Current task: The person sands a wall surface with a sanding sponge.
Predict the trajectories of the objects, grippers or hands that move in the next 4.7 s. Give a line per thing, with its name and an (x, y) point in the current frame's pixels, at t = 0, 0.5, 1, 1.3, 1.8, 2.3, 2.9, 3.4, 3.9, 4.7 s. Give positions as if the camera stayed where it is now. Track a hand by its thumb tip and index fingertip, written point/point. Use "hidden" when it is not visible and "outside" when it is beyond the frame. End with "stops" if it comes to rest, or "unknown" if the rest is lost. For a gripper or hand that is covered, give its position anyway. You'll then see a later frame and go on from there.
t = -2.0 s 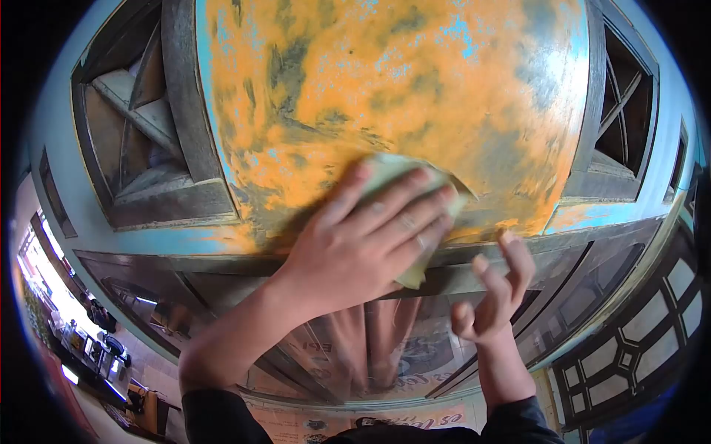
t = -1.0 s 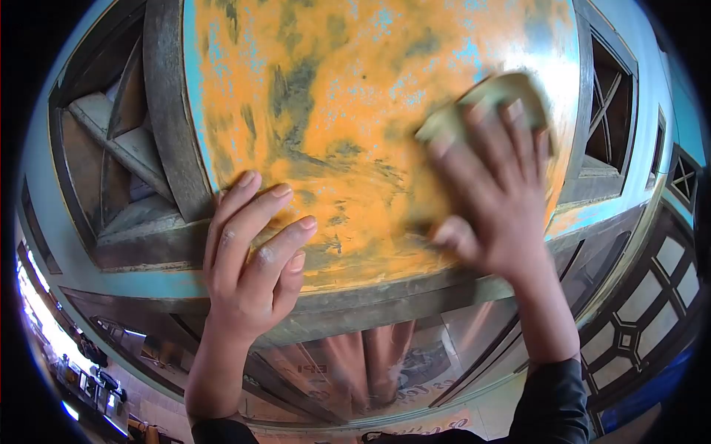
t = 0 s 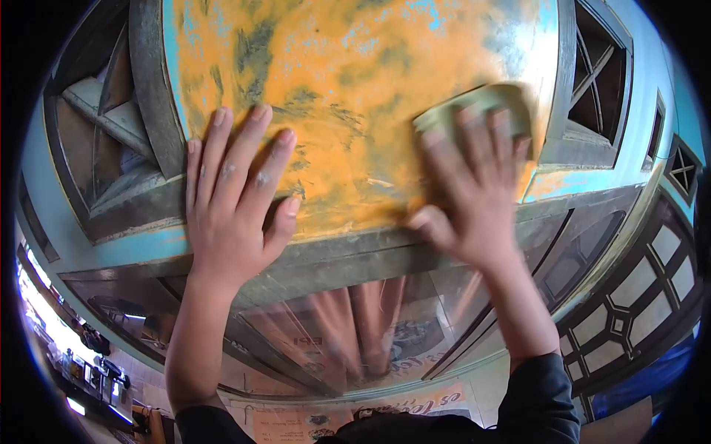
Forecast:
pale green sandpaper sheet: (475, 135) (447, 206) (537, 169) (527, 183) (440, 212) (453, 186) (348, 105) (260, 156) (482, 48) outside
left hand: (284, 191)/(283, 134) (309, 194)/(305, 131) (305, 211)/(296, 149) (286, 252)/(278, 206) (264, 267)/(241, 222) (242, 276)/(215, 229) (209, 271)/(180, 226) (263, 298)/(261, 254) (296, 271)/(287, 195) unknown
right hand: (406, 211)/(424, 130) (404, 265)/(405, 208) (473, 201)/(498, 145) (467, 213)/(495, 161) (378, 269)/(394, 214) (386, 234)/(413, 173) (294, 201)/(304, 113) (245, 260)/(222, 192) (426, 115)/(428, 44) outside

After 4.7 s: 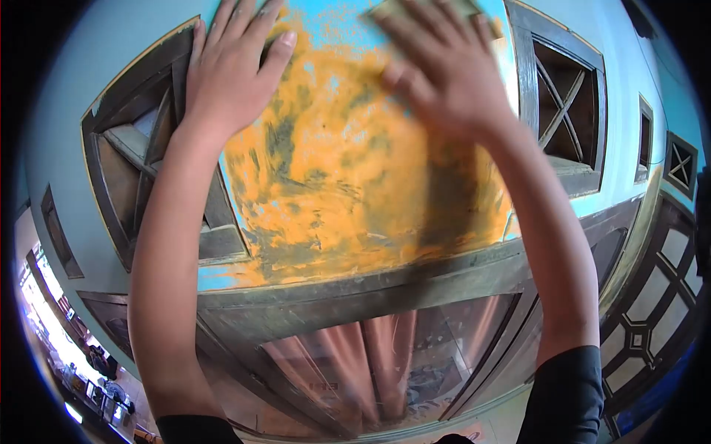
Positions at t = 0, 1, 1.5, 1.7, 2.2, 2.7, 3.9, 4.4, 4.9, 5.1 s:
pale green sandpaper sheet: (431, 20) (385, 21) outside (358, 43) (458, 14) (481, 17) (404, 48) hidden hidden hidden
left hand: (289, 32)/outside (281, 38)/outside (286, 37)/outside (277, 41)/outside (277, 28)/outside unknown
right hand: (383, 76)/(381, 16) (349, 79)/(343, 8) outside (322, 116)/(312, 25) (424, 34)/outside (442, 29)/outside (454, 99)/(441, 79) (481, 69)/(490, 33) (474, 70)/(480, 34) (471, 70)/(479, 32)

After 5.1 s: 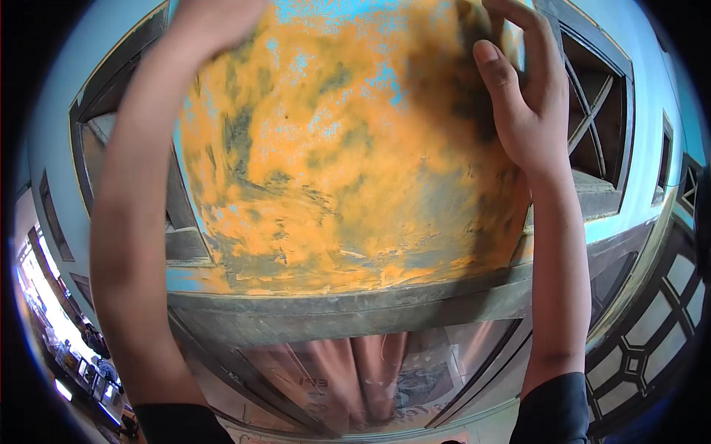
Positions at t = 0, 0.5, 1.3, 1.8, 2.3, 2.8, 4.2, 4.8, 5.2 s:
pale green sandpaper sheet: hidden hidden hidden (348, 51) (352, 102) (309, 143) (295, 295) (187, 295) (154, 282)
left hand: outside outside outside (382, 117)/(398, 71) (383, 170)/(405, 124) (348, 204)/(375, 151) (327, 331)/(331, 293) (218, 314)/(193, 274) (185, 302)/(169, 269)
right hand: (486, 49)/(497, 4) (488, 42)/(505, 1) (540, 30)/outside (540, 29)/outside (536, 32)/outside (452, 82)/(458, 21) (434, 286)/(454, 240) (421, 305)/(455, 260) unknown

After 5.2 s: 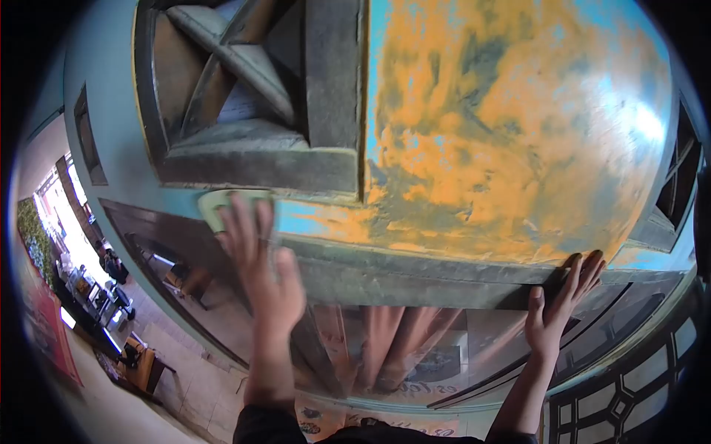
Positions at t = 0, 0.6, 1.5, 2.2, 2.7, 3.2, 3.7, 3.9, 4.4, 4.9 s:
pale green sandpaper sheet: (238, 218) (281, 229) (312, 237) (310, 227) (288, 225) (321, 243) (354, 116) (425, 184) (479, 200) (566, 269)
left hand: (283, 249)/(262, 202) (328, 263)/(304, 209) (357, 272)/(330, 214) (359, 274)/(333, 215) (326, 265)/(299, 207) (363, 281)/(336, 225) (402, 172)/(392, 92) (441, 241)/(461, 177) (486, 259)/(525, 210) (528, 295)/(534, 287)

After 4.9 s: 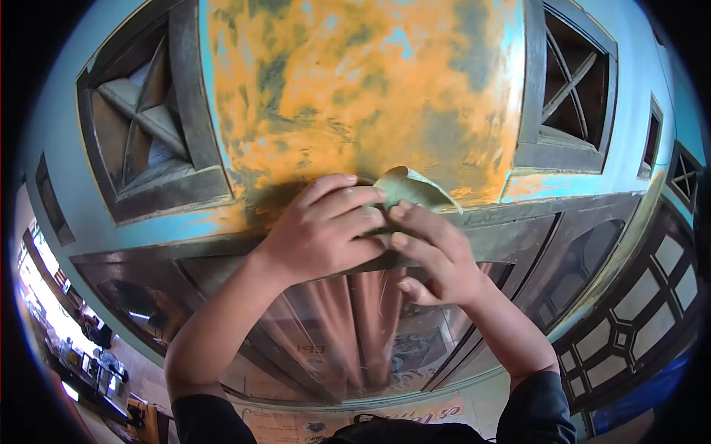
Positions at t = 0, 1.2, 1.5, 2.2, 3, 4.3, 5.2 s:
pale green sandpaper sheet: (405, 205) (477, 95) (408, 134) (441, 33) (438, 51) (374, 156) (394, 67)
left hand: (378, 238)/(378, 229) (315, 140)/(327, 96) (307, 131)/(320, 84) (280, 68)/(293, 18) (283, 70)/(297, 21) (283, 71)/(296, 22) (279, 82)/(283, 28)
right hand: (397, 278)/(388, 234) (420, 157)/(430, 89) (365, 223)/(353, 155) (373, 106)/(380, 33) (378, 135)/(389, 53) (345, 234)/(321, 171) (352, 157)/(333, 88)

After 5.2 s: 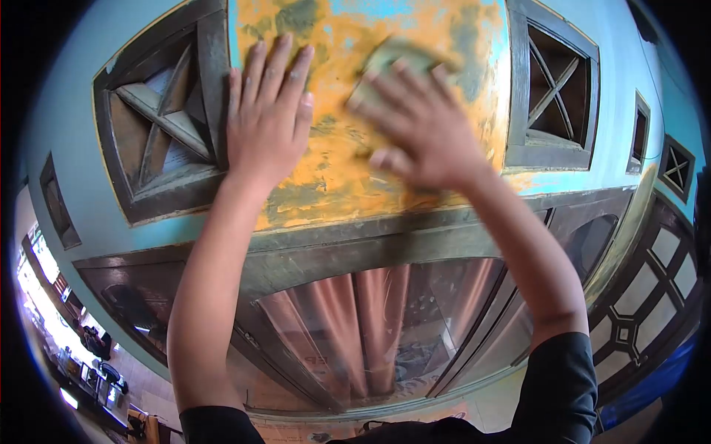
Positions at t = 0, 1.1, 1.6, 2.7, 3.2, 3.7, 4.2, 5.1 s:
pale green sandpaper sheet: (402, 83) (344, 62) (380, 154) (540, 186) (531, 184) (553, 187) (564, 191) (515, 195)
left hand: (304, 94)/(309, 47) (302, 218)/(281, 171) (306, 224)/(293, 176) (368, 131)/(378, 78) unknown
right hand: (368, 159)/(351, 100) (290, 135)/(289, 71) (357, 204)/(337, 154) (493, 210)/(515, 174) (486, 218)/(507, 177) (518, 213)/(537, 179) (523, 215)/(546, 181) (482, 238)/(495, 190)

